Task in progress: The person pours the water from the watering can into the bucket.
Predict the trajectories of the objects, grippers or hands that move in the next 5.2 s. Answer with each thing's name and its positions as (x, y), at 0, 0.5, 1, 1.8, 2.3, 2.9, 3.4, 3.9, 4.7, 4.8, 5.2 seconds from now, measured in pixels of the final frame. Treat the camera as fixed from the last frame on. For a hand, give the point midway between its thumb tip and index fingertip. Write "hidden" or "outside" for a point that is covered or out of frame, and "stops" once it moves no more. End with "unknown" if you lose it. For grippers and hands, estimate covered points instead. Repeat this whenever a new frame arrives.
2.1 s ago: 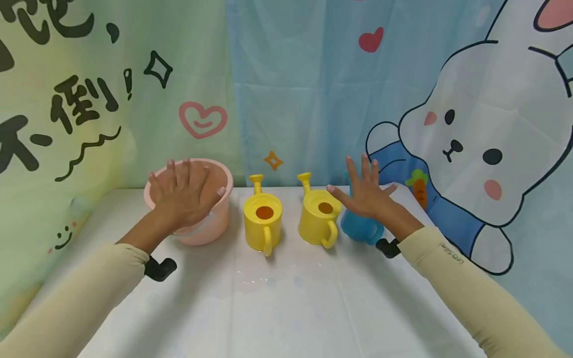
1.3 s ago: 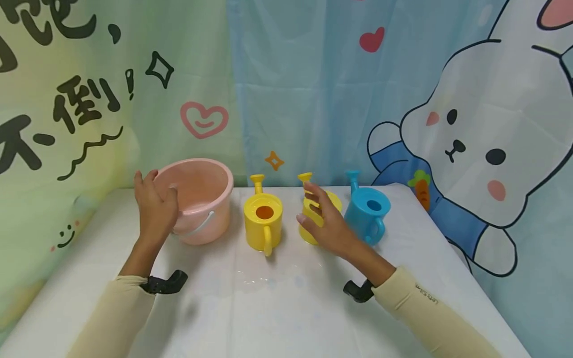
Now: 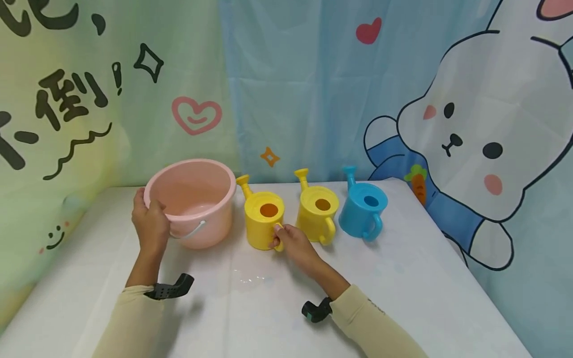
pink plastic bucket: (192, 203) (195, 209) stops
yellow watering can: (264, 220) (276, 219) (287, 213) (287, 210) (288, 210) (286, 205) (283, 200) (284, 195) (283, 191) (282, 190) (278, 188)
right hand: (282, 230) (300, 222) (317, 213) (323, 201) (322, 200) (318, 189) (315, 181) (310, 172) (304, 167) (304, 165) (299, 162)

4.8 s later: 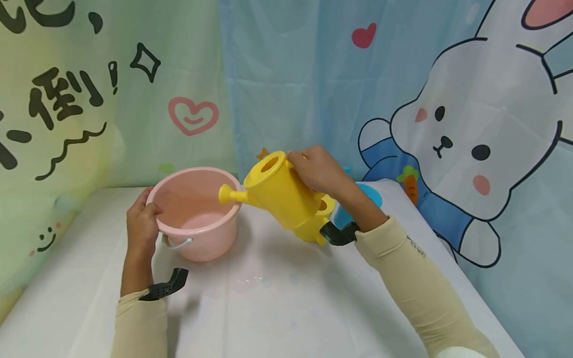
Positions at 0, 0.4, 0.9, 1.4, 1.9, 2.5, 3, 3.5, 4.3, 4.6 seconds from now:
right hand: (302, 166) (297, 163) (296, 162) (295, 161) (296, 158) (293, 158) (288, 156) (286, 158) (280, 158) (281, 158)

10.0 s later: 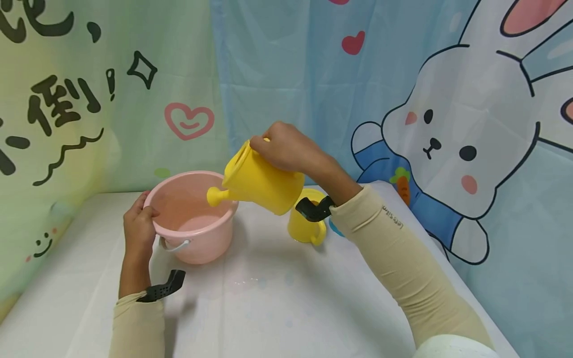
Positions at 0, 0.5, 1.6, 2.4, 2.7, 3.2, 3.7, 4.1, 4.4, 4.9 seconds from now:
yellow watering can: (262, 178) (262, 179) (263, 179) (261, 180) (263, 185) (265, 191) (267, 194) (269, 191) (271, 197) (272, 213)
right hand: (265, 154) (265, 155) (265, 157) (274, 158) (279, 162) (285, 172) (300, 180) (300, 190) (297, 199) (294, 212)

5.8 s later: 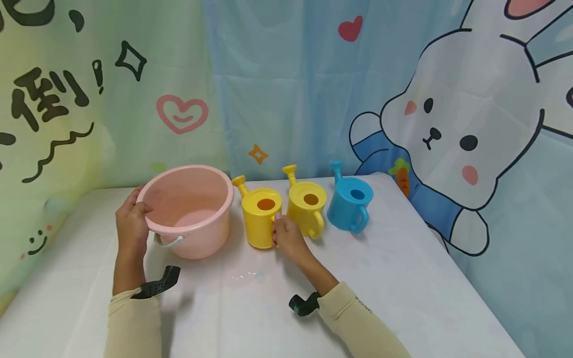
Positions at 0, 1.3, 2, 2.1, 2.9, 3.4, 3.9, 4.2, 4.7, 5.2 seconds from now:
right hand: (282, 221) (283, 232) (292, 216) (298, 210) (338, 201) (327, 210) (316, 216) (323, 214) (337, 214) (339, 212)

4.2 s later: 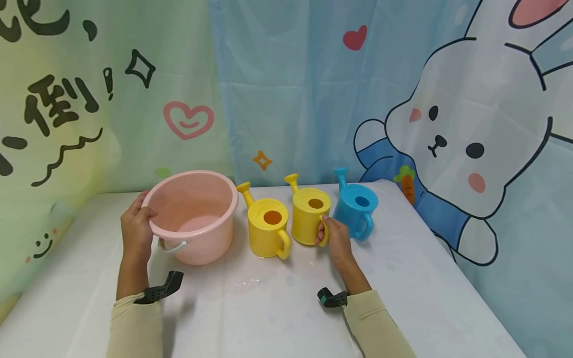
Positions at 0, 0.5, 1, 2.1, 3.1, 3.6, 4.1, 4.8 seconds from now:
yellow watering can: (311, 216) (315, 222) (315, 221) (320, 212) (310, 199) (297, 189) (285, 187) (278, 184)
right hand: (328, 221) (342, 221) (344, 219) (356, 212) (348, 193) (336, 176) (321, 171) (308, 165)

